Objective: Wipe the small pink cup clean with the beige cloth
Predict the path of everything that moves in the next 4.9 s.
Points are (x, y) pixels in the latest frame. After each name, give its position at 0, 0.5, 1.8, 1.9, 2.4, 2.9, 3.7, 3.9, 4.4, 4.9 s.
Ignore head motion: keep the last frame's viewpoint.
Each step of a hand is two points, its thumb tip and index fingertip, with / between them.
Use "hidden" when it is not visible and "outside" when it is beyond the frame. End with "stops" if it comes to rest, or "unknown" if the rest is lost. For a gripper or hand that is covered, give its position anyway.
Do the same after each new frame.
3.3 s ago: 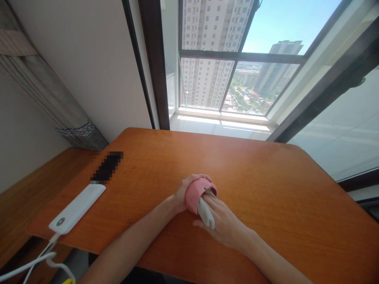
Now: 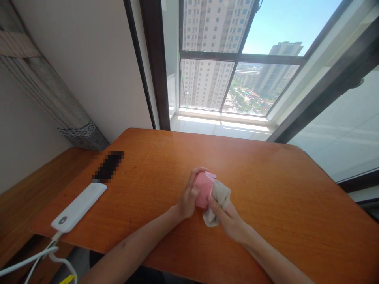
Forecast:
small pink cup: (204, 189) (201, 187) (210, 193) (209, 192) (201, 183) (204, 192) (208, 191) (198, 190) (209, 190) (200, 192)
beige cloth: (217, 201) (214, 199) (227, 204) (225, 205) (211, 198) (219, 205) (221, 202) (211, 201) (223, 197) (210, 204)
left hand: (201, 185)/(207, 173) (195, 169)/(207, 167) (217, 217)/(219, 182) (215, 210)/(218, 183) (196, 168)/(207, 167) (205, 187)/(211, 177) (210, 196)/(215, 181) (198, 173)/(207, 176) (213, 198)/(212, 171) (202, 174)/(210, 179)
right hand: (208, 196)/(203, 195) (203, 201)/(198, 197) (218, 181)/(213, 181) (218, 182)/(213, 182) (202, 202)/(196, 193) (210, 192)/(204, 186) (216, 186)/(209, 187) (202, 209)/(197, 208) (212, 188)/(208, 179) (205, 216)/(201, 216)

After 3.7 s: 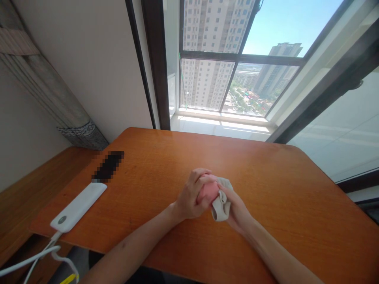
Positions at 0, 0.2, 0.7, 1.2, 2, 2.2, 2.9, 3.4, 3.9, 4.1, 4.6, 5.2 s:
small pink cup: (209, 191) (199, 190) (210, 190) (200, 192) (202, 189) (202, 188) (200, 184) (202, 184) (197, 189) (196, 189) (212, 195) (201, 185)
beige cloth: (221, 202) (211, 201) (224, 198) (210, 204) (217, 196) (219, 199) (211, 203) (247, 170) (211, 187) (211, 187) (224, 188) (218, 186)
left hand: (211, 196)/(216, 181) (199, 173)/(208, 176) (214, 198)/(213, 171) (202, 174)/(211, 179) (199, 180)/(204, 173) (204, 194)/(205, 174) (196, 172)/(205, 171) (193, 170)/(204, 169) (198, 172)/(203, 171) (198, 172)/(203, 172) (221, 203)/(220, 181) (200, 189)/(200, 177)
right hand: (217, 186)/(209, 187) (202, 209)/(198, 208) (213, 188)/(209, 179) (205, 216)/(202, 216) (209, 190)/(211, 207) (215, 184)/(213, 203) (208, 203)/(206, 213) (256, 172)/(252, 166) (220, 213)/(211, 177) (213, 212)/(212, 177) (223, 190)/(219, 176) (212, 189)/(218, 171)

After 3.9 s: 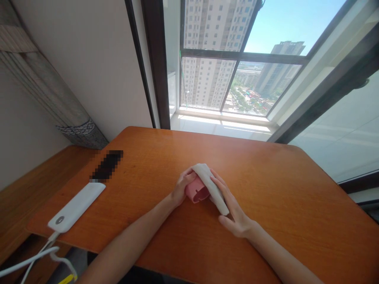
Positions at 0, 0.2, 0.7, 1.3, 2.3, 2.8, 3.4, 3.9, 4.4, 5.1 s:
small pink cup: (197, 189) (196, 189) (212, 196) (201, 185) (206, 184) (204, 191) (214, 189) (212, 195) (206, 192) (207, 189)
beige cloth: (211, 187) (211, 187) (225, 189) (219, 186) (240, 178) (214, 194) (227, 204) (232, 204) (215, 200) (223, 198)
left hand: (197, 172)/(203, 171) (197, 172)/(203, 171) (221, 204)/(220, 182) (200, 189)/(199, 177) (196, 188)/(199, 171) (203, 190)/(208, 181) (207, 190)/(210, 178) (208, 186)/(206, 175) (209, 190)/(211, 181) (206, 182)/(207, 176)
right hand: (220, 214)/(211, 177) (213, 213)/(212, 177) (223, 190)/(219, 176) (212, 189)/(219, 171) (246, 180)/(239, 176) (214, 192)/(211, 175) (236, 185)/(225, 181) (237, 192)/(223, 183) (219, 192)/(211, 182) (232, 190)/(223, 181)

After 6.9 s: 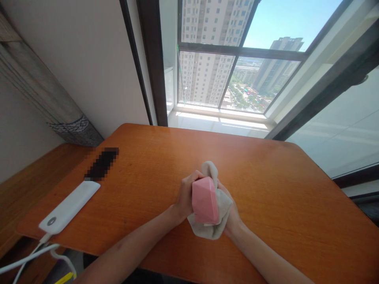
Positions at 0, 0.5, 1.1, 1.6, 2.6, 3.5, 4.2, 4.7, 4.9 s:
small pink cup: (205, 200) (205, 211) (200, 175) (194, 169) (180, 162) (182, 164) (186, 168) (189, 170) (190, 174)
beige cloth: (218, 213) (206, 189) (209, 191) (221, 183) (197, 189) (210, 181) (200, 190) (224, 166) (211, 175)
left hand: (208, 185)/(204, 187) (207, 189)/(206, 194) (203, 177)/(202, 182) (196, 175)/(194, 176) (182, 168)/(179, 167) (182, 169)/(180, 167) unknown
right hand: (212, 182)/(210, 188) (208, 201)/(194, 183) (210, 204)/(202, 189) (228, 184)/(230, 164) (214, 195)/(206, 177) (229, 165)/(229, 168) (211, 189)/(206, 179) (232, 167)/(227, 161) (213, 193)/(214, 185)

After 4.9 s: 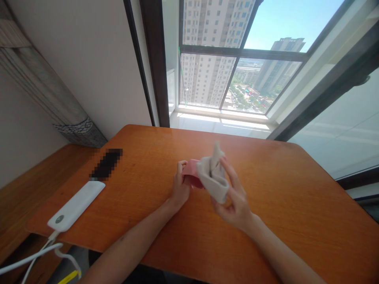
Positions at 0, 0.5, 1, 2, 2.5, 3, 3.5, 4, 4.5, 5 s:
small pink cup: (193, 174) (201, 177) (201, 179) (202, 176) (199, 180) (203, 176) (199, 176) (196, 175) (197, 172) (197, 170)
beige cloth: (213, 175) (213, 179) (211, 180) (218, 176) (210, 184) (214, 177) (207, 179) (209, 176) (206, 180) (212, 180)
left hand: (194, 169)/(190, 167) (199, 181)/(198, 171) (202, 183)/(205, 173) (200, 175)/(198, 172) (202, 179)/(204, 175) (207, 181)/(202, 176) (203, 189)/(203, 176) (199, 184)/(197, 170) (203, 184)/(203, 174) (200, 174)/(196, 169)
right hand: (215, 192)/(216, 185) (213, 185)/(216, 164) (215, 184)/(214, 166) (209, 178)/(217, 164) (216, 188)/(215, 171) (214, 182)/(221, 165) (211, 186)/(207, 171) (214, 182)/(217, 162) (209, 185)/(198, 173) (215, 186)/(216, 167)

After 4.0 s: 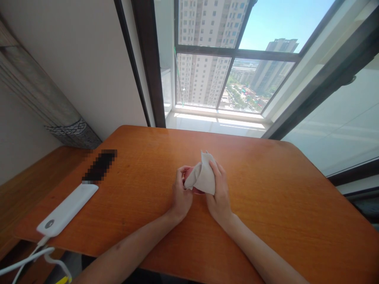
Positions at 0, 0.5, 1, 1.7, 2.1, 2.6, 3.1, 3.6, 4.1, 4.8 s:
beige cloth: (203, 176) (199, 180) (205, 180) (225, 171) (226, 171) (228, 167) (203, 179) (183, 189) (204, 247) (204, 247)
left hand: (193, 184)/(191, 170) (198, 184)/(198, 174) (195, 174)/(191, 169) (187, 170)/(191, 161) (186, 172)/(190, 162) (189, 169)/(191, 162) (186, 167)/(188, 157) (174, 185)/(171, 188) (184, 217)/(204, 211) (204, 212)/(205, 213)
right hand: (208, 182)/(211, 162) (203, 185)/(191, 173) (208, 185)/(209, 167) (227, 168)/(224, 166) (229, 168)/(225, 165) (239, 171)/(232, 163) (225, 184)/(216, 177) (216, 208)/(212, 202) (211, 224)/(205, 222) (223, 208)/(224, 209)

